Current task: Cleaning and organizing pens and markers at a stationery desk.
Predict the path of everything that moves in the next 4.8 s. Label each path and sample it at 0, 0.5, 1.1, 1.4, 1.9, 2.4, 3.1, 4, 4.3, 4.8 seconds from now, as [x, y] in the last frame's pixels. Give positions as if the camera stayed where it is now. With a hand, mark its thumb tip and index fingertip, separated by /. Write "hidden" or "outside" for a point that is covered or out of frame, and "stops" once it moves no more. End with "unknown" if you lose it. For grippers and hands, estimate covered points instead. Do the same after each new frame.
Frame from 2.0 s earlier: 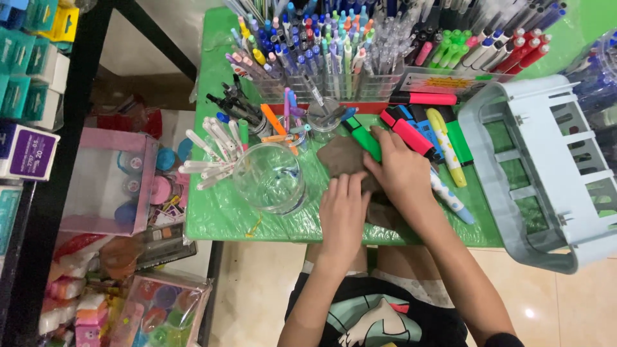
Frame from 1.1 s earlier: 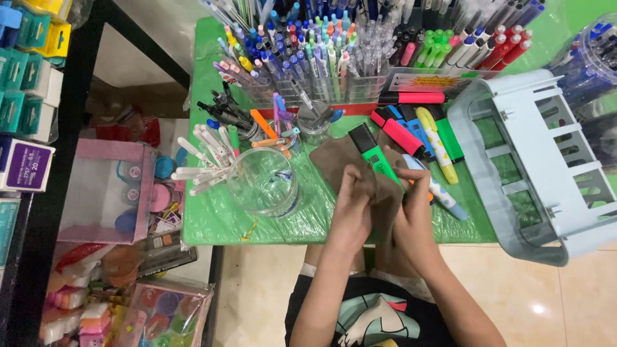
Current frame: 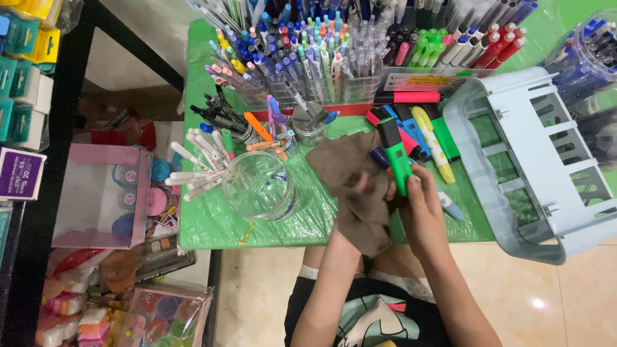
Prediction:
green highlighter with black cap: [396, 157] [403, 151] [364, 185] [378, 211] [378, 184] [357, 169] [378, 160] [281, 182] [279, 192] [279, 192]
brown cloth: [357, 188] [358, 186] [352, 184] [346, 185] [351, 183] [355, 186] [350, 187] [376, 171] [378, 165] [350, 185]
pink highlighter with black cap: [403, 138] [403, 138] [403, 138] [403, 138] [403, 138] [403, 138] [403, 138] [403, 138] [403, 138] [365, 128]
left hand: [365, 184]/[375, 175] [367, 201]/[370, 174] [338, 187]/[350, 175] [325, 175]/[333, 164] [354, 190]/[358, 176] [359, 189]/[356, 168] [362, 202]/[354, 175] [341, 181]/[340, 184] [340, 179]/[340, 165] [325, 181]/[316, 162]
right hand: [413, 180]/[405, 168] [414, 179]/[407, 166] [374, 215]/[387, 202] [393, 236]/[407, 223] [389, 213]/[402, 204] [394, 208]/[394, 194] [380, 155]/[388, 152] [275, 193]/[267, 165] [290, 188]/[284, 173] [382, 148]/[385, 125]

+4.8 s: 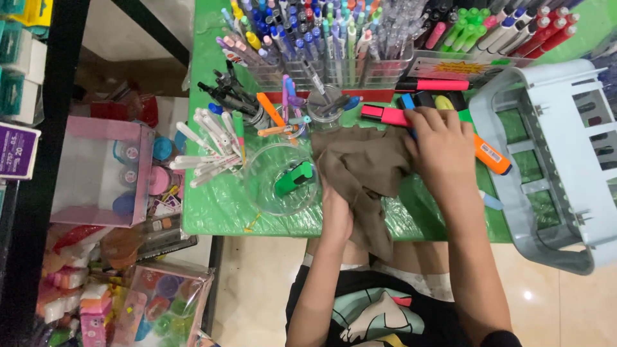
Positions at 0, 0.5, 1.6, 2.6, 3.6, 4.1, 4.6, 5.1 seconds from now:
brown cloth: [364, 175] [361, 175] [364, 174] [367, 174] [354, 188] [364, 172] [370, 165] [375, 170]
pink highlighter with black cap: [391, 116] [424, 128] [380, 177] [406, 157] [275, 182] stops
blue highlighter with black cap: [408, 103] [408, 103] [408, 103] [408, 103] [408, 103] [408, 103] [408, 103] [442, 111]
left hand: [340, 170]/[329, 149] [332, 177]/[351, 162] [365, 180]/[369, 167] [392, 201]/[394, 177] [347, 188]/[358, 170] [356, 186]/[360, 176] [399, 186]/[382, 170] [353, 172]/[368, 173]
right hand: [404, 137]/[410, 113] [433, 146]/[429, 144] [390, 193]/[401, 180] [390, 165]/[394, 147] [334, 176]/[324, 156] [421, 149]/[442, 125] [422, 160]/[427, 130] [433, 137]/[452, 133]

